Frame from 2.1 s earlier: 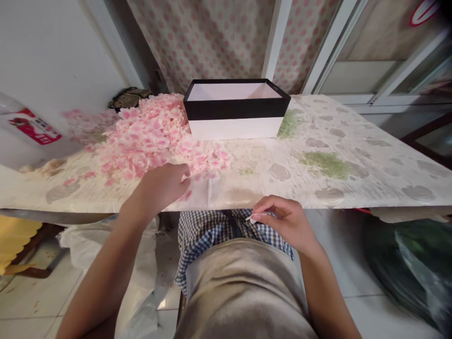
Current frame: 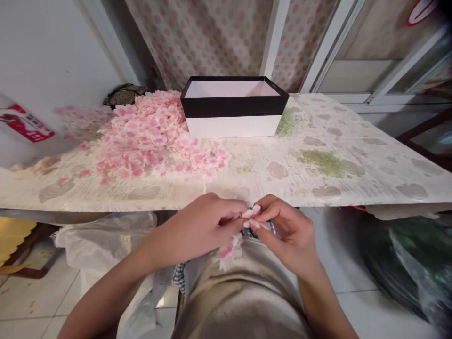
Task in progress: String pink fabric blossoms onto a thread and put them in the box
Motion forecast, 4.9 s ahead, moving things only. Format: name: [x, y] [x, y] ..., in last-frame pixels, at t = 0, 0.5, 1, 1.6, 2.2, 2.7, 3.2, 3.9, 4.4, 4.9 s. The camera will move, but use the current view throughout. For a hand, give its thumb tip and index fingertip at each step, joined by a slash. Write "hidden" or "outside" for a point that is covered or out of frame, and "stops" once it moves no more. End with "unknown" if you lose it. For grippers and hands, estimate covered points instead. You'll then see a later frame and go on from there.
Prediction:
sprig of pink fabric blossoms: [229, 250] [234, 231] [244, 243] [248, 248] [239, 269] [234, 283] [235, 297] [251, 232] [248, 231] [253, 228]
pink fabric blossom: [251, 216] [284, 224] [278, 249] [278, 257] [276, 245] [272, 256] [267, 265] [259, 212] [255, 214] hidden
left hand: [244, 222]/[233, 234] [238, 214]/[241, 228] [246, 222]/[248, 233] [248, 223]/[246, 234] [254, 238]/[247, 251] [251, 251]/[239, 268] [251, 261]/[244, 283] [248, 213]/[254, 212] [245, 220]/[239, 241] [243, 214]/[251, 210]
right hand: [253, 224]/[257, 226] [277, 228]/[280, 215] [279, 246]/[278, 252] [276, 255]/[275, 262] [273, 244]/[274, 247] [269, 254]/[269, 261] [263, 260]/[271, 269] [260, 220]/[259, 200] [250, 224]/[254, 190] [270, 197]/[261, 189]

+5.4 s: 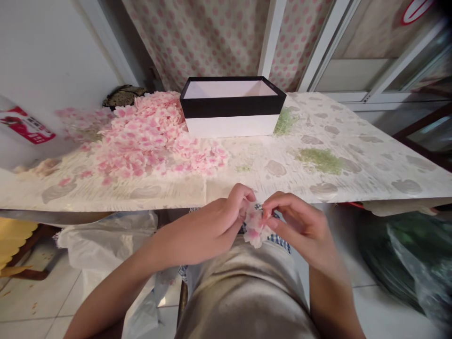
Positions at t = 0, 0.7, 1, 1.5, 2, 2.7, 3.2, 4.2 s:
sprig of pink fabric blossoms: [255, 228] [257, 263] [258, 277] [254, 270] [259, 257] [236, 250] [196, 193] [194, 174]
left hand: [244, 216]/[255, 205] [247, 240]/[260, 233] [246, 265]/[266, 250] [258, 253]/[262, 245] [259, 245]/[259, 244] [247, 220]/[241, 227] [199, 177]/[200, 180] [192, 160]/[194, 166]
right hand: [267, 219]/[265, 211] [271, 234]/[269, 238] [277, 234]/[277, 238] [271, 224]/[273, 225] [273, 230]/[272, 229] [257, 176]/[255, 175] [267, 167]/[264, 166] [265, 164]/[265, 162]

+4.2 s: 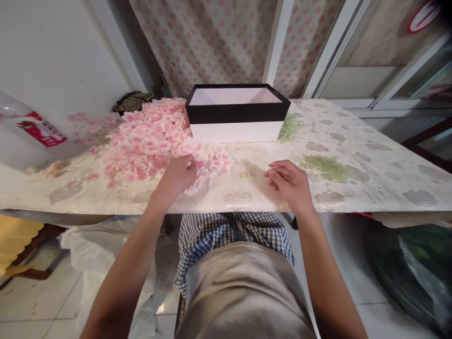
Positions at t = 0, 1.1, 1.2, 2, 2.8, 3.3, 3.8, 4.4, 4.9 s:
sprig of pink fabric blossoms: [198, 179] [205, 184] [210, 191] [217, 221] [210, 199] [208, 207] [216, 212] [220, 222] [228, 242]
pink fabric blossom: hidden hidden [223, 177] [241, 193] [264, 217] [260, 216] [240, 198] [246, 206] [255, 209]
left hand: [196, 164]/[197, 171] [203, 167]/[211, 166] [212, 173]/[222, 174] [231, 192]/[244, 199] [214, 189]/[214, 187] [212, 187]/[214, 192] [220, 187]/[229, 192] [233, 198]/[237, 202] [249, 212]/[237, 224]
right hand: [269, 170]/[269, 168] [260, 179]/[261, 178] [245, 188]/[248, 185] [240, 202]/[249, 205] [261, 214]/[261, 215] [257, 212]/[256, 210] [241, 204]/[244, 201] [248, 212]/[253, 209] [258, 214]/[257, 214]

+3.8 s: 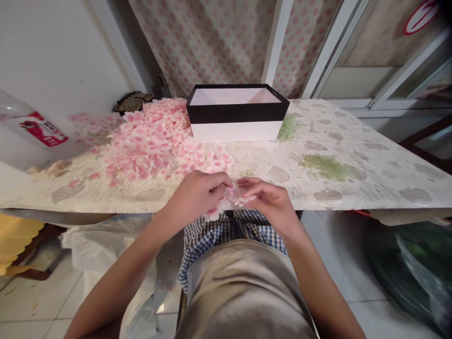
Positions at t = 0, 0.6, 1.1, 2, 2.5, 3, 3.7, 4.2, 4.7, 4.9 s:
sprig of pink fabric blossoms: [217, 210] [221, 219] [229, 238] [242, 233] [242, 240] [240, 238] [238, 271] [239, 276] stops
pink fabric blossom: [240, 196] [247, 203] [255, 206] [286, 225] [291, 265] [294, 241] [274, 247] [275, 253] stops
left hand: [221, 185]/[230, 191] [233, 195]/[238, 200] [249, 209]/[238, 221] [244, 216]/[241, 231] [253, 218]/[236, 227] [253, 221]/[244, 237] [256, 239]/[252, 256] [258, 244]/[253, 262] [255, 245]/[256, 264] [252, 246]/[253, 265]
right hand: [242, 202]/[245, 198] [248, 210]/[253, 206] [258, 211]/[257, 211] [280, 225]/[284, 225] [292, 256]/[287, 269] [288, 238]/[288, 245] [270, 239]/[271, 247] [274, 246]/[271, 255] [278, 246]/[275, 254] [270, 246]/[272, 256]

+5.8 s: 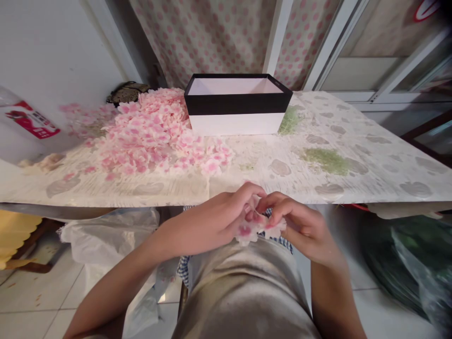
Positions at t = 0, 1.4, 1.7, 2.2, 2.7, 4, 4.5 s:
sprig of pink fabric blossoms: [251, 226] [283, 187] [278, 185] [248, 186] [246, 183] [258, 181] [260, 177]
left hand: [246, 213]/[266, 202] [270, 197]/[267, 175] [268, 192]/[268, 185] [247, 176]/[245, 179] [249, 178]/[235, 186] [238, 173]/[240, 180] [247, 176]/[249, 174]
right hand: [274, 225]/[271, 229] [279, 187]/[270, 183] [283, 183]/[273, 189] [285, 184]/[278, 184] [259, 193]/[257, 177] [298, 182]/[290, 179] [288, 182]/[276, 173]

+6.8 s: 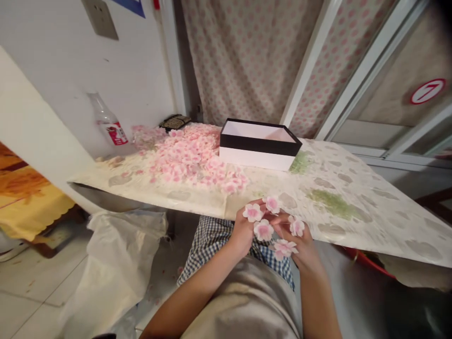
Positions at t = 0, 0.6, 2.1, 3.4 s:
sprig of pink fabric blossoms: [273, 227] [278, 227] [265, 212] [279, 212]
left hand: [269, 210]/[269, 202] [267, 216]/[270, 209] [254, 214]/[254, 211] [249, 205]/[250, 203]
right hand: [273, 225]/[274, 225] [281, 223]/[282, 223] [282, 213]/[282, 214] [293, 211]/[297, 210]

